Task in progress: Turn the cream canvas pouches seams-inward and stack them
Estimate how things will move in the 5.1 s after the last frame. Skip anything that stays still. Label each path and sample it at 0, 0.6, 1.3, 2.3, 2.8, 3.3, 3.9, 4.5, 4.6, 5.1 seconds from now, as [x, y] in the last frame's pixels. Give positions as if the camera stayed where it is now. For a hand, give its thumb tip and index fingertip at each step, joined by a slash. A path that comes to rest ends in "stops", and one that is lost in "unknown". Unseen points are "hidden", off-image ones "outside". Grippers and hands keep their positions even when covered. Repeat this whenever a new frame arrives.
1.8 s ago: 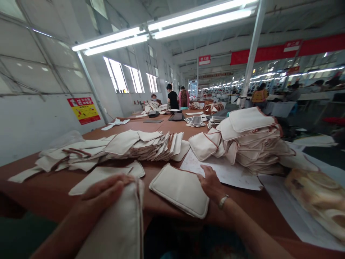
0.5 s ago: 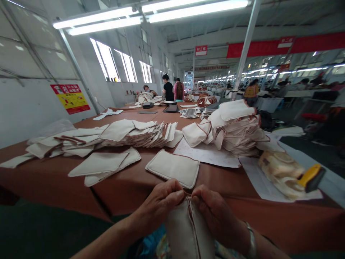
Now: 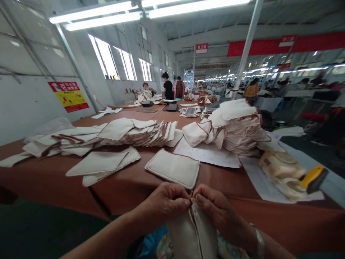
cream canvas pouch with brown trim: [192, 232] [197, 231] [194, 238] [198, 251] [198, 246] [206, 241] [191, 241] [181, 249] [182, 249] [184, 244]
left hand: [194, 203]/[189, 209] [195, 205]/[193, 209] [193, 206]/[193, 215] [204, 220]/[194, 227] [199, 203]/[195, 223] [182, 242]/[165, 230] [148, 235]/[159, 220] [191, 245]/[183, 218] [187, 238]/[177, 212] [191, 224]/[182, 218]
right hand: [198, 195]/[197, 206] [197, 201]/[199, 205] [203, 212]/[202, 219] [207, 227]/[210, 232] [211, 219]/[213, 227] [219, 192]/[223, 204] [214, 200]/[210, 206] [186, 221]/[192, 221] [190, 216]/[196, 221] [194, 208]/[194, 219]

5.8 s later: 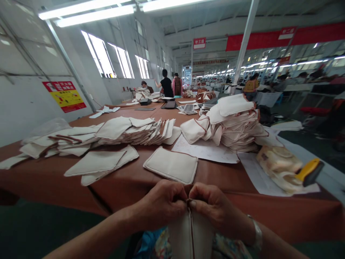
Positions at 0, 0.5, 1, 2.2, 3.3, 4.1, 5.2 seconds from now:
cream canvas pouch with brown trim: [190, 232] [189, 240] [190, 244] [197, 238] [192, 244] [196, 246] [230, 103]
left hand: [182, 207]/[184, 211] [191, 212]/[190, 214] [197, 219]/[190, 223] [182, 209]/[188, 213] [184, 209]/[185, 215] [199, 223]/[186, 228] [178, 159]/[178, 152]
right hand: [190, 205]/[194, 209] [199, 212]/[195, 215] [207, 225]/[203, 217] [198, 209]/[192, 215] [200, 223]/[200, 230] [202, 227]/[214, 234] unknown

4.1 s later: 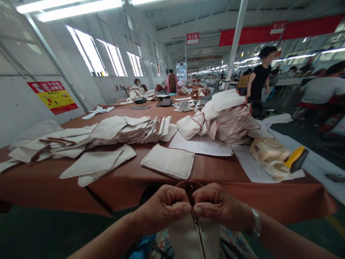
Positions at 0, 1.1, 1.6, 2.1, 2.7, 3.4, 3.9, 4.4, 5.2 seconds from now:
cream canvas pouch with brown trim: [194, 234] [224, 98] stops
cream canvas pouch with brown trim: [169, 160] [169, 160] [169, 159] [165, 166] [155, 165] [91, 183] [169, 213] [185, 230] [191, 214]
cream canvas pouch with brown trim: hidden hidden hidden [152, 149] [170, 164] [179, 163] [188, 160] stops
left hand: [192, 208]/[181, 214] [174, 155]/[174, 147] [183, 147]/[184, 149] [173, 150]/[174, 152] [152, 144]/[153, 146] [98, 133]/[103, 138] [170, 188]/[172, 191] [182, 203]/[186, 209] [189, 192]/[186, 193]

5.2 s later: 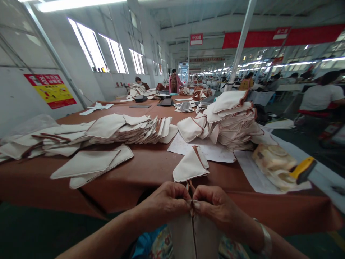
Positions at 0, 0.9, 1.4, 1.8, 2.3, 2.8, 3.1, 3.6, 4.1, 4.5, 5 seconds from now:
cream canvas pouch with brown trim: [194, 232] [195, 236] [192, 244] [190, 253] outside outside outside outside outside outside outside
left hand: [195, 210]/[190, 210] [194, 211]/[193, 217] [193, 217]/[190, 219] [198, 217]/[188, 223] [196, 230]/[188, 237] [190, 238]/[191, 239] [192, 237]/[194, 232] [188, 240]/[192, 236] [193, 244]/[192, 244] [180, 251]/[185, 256] [183, 239]/[180, 246]
right hand: [192, 204]/[196, 213] [194, 204]/[196, 212] [195, 214]/[195, 217] [202, 226]/[197, 234] [205, 218]/[212, 238] [215, 241]/[205, 226] [216, 223]/[213, 222] [204, 239]/[196, 237] [216, 233]/[215, 245] [198, 224]/[198, 236] [196, 246]/[202, 250]

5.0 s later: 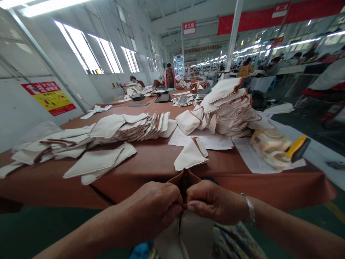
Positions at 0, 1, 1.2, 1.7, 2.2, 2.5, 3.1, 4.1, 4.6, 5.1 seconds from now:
cream canvas pouch with brown trim: [185, 235] [191, 228] [192, 229] [196, 228] [197, 233] [198, 234] [197, 236] [195, 240] [191, 227] [173, 220]
left hand: [179, 208]/[177, 214] [177, 203]/[179, 204] [178, 199]/[180, 204] [177, 206]/[181, 208] [184, 205]/[185, 202] [184, 207]/[186, 209] [186, 209]/[188, 207] [196, 212]/[178, 219] [179, 204]/[170, 209] [170, 186]/[164, 198]
right hand: [190, 213]/[197, 217] [191, 203]/[193, 208] [192, 205]/[188, 208] [195, 202]/[189, 203] [200, 207]/[195, 214] [199, 209]/[195, 214] [201, 210]/[197, 216] [198, 214]/[203, 214] [204, 203]/[208, 205] [183, 203]/[187, 195]

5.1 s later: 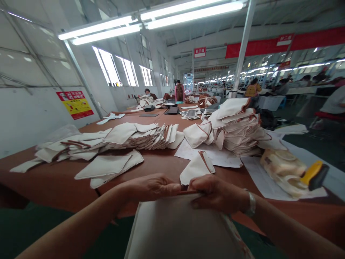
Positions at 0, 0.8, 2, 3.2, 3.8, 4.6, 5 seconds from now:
cream canvas pouch with brown trim: [183, 229] [176, 228] [192, 205] [198, 212] [195, 217] [193, 217] [194, 214]
left hand: [182, 194]/[174, 206] [168, 221]/[168, 206] [190, 189]/[188, 195] [199, 192]/[191, 204] [198, 197]/[192, 207] [194, 200]/[186, 200] [187, 178]/[187, 203]
right hand: [194, 212]/[197, 206] [188, 211]/[190, 209] [191, 188]/[194, 190] [203, 186]/[203, 203] [210, 199]/[202, 193] [192, 193]/[202, 205] [197, 193]/[207, 205]

